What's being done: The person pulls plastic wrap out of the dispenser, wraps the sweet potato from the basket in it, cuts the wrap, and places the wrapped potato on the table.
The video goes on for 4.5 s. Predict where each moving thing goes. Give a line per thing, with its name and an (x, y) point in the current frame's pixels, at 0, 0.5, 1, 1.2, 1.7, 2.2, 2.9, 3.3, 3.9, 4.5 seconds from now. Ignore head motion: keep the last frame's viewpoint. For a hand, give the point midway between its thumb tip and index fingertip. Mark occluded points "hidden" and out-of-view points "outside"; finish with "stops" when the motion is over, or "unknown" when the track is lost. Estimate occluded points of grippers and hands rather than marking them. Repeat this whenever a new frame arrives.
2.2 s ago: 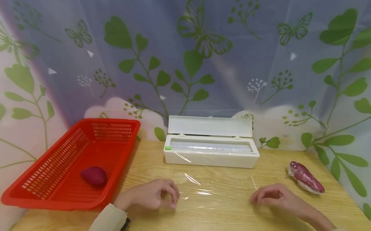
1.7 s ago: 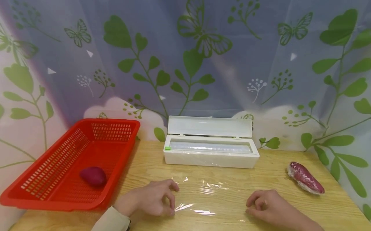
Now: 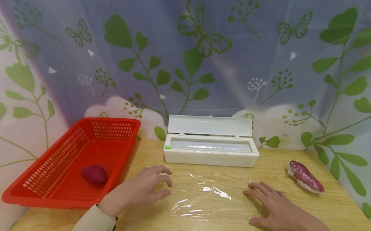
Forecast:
purple sweet potato: (94, 175) (94, 175) (94, 175) (94, 175) (94, 175) (94, 175) (99, 171) (99, 160) (108, 148) (118, 142)
left hand: (171, 188) (169, 167) (145, 155) (139, 151) (120, 152) (111, 169) (102, 167) (105, 159) (112, 149) (120, 141)

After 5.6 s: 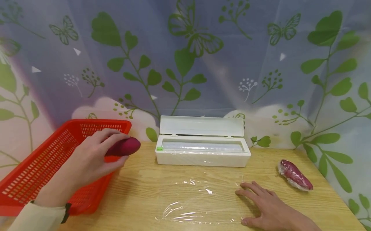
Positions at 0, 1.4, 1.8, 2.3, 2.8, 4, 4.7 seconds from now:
purple sweet potato: (122, 147) (162, 160) (175, 168) (196, 181) (202, 185) (201, 191) (201, 195)
left hand: (130, 147) (168, 159) (180, 166) (200, 179) (206, 183) (206, 187) (203, 190)

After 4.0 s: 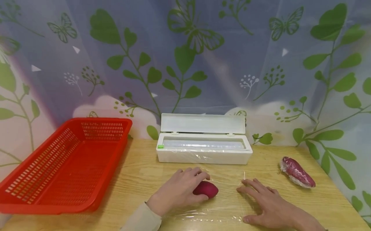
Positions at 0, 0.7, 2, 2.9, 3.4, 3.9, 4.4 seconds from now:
purple sweet potato: (202, 189) (202, 193) (201, 184) (201, 184) (201, 184) (201, 184) (199, 174)
clear plastic wrap sheet: (210, 201) (210, 201) (203, 195) (204, 194) (205, 194) (203, 188) (204, 179)
left hand: (207, 185) (204, 188) (163, 195) (163, 192) (163, 192) (161, 191) (164, 185)
right hand: (236, 198) (236, 198) (240, 200) (245, 219) (243, 219) (245, 207) (250, 187)

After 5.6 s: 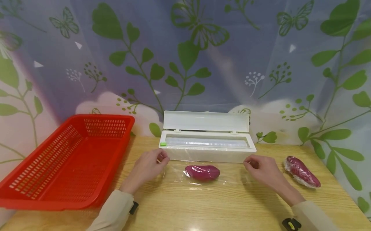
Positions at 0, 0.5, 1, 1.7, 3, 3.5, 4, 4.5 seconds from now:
left hand: (169, 158) (166, 157) (174, 152) (198, 171) (198, 165) (195, 163) (179, 146) (168, 143)
right hand: (242, 162) (246, 161) (225, 168) (209, 172) (208, 168) (209, 165) (211, 159) (196, 144)

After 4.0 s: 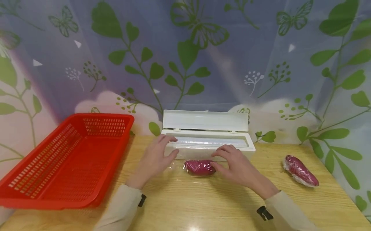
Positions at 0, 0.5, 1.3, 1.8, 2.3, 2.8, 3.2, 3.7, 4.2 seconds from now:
green slide cutter: (163, 143) (163, 143) (163, 143) (164, 143) (171, 144) (175, 144) (178, 144) (182, 144) (191, 144)
left hand: (179, 145) (168, 142) stops
right hand: (210, 158) (196, 143) (169, 141) (168, 143) (175, 145) (178, 145) (182, 145) (186, 145) (194, 146)

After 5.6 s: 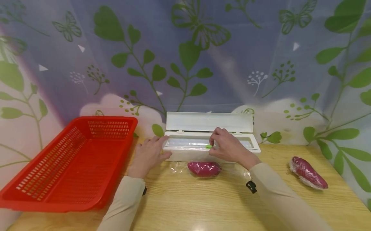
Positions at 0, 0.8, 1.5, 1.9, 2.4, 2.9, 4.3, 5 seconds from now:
green slide cutter: (209, 146) (213, 147) (235, 148) (237, 148) (240, 148) (251, 149) (256, 149) (255, 148)
left hand: (170, 143) (170, 143) (170, 143) (170, 143) (170, 143) (170, 143) (170, 143) (170, 151)
right hand: (211, 147) (215, 148) (235, 148) (237, 148) (240, 149) (250, 150) (255, 150) (238, 164)

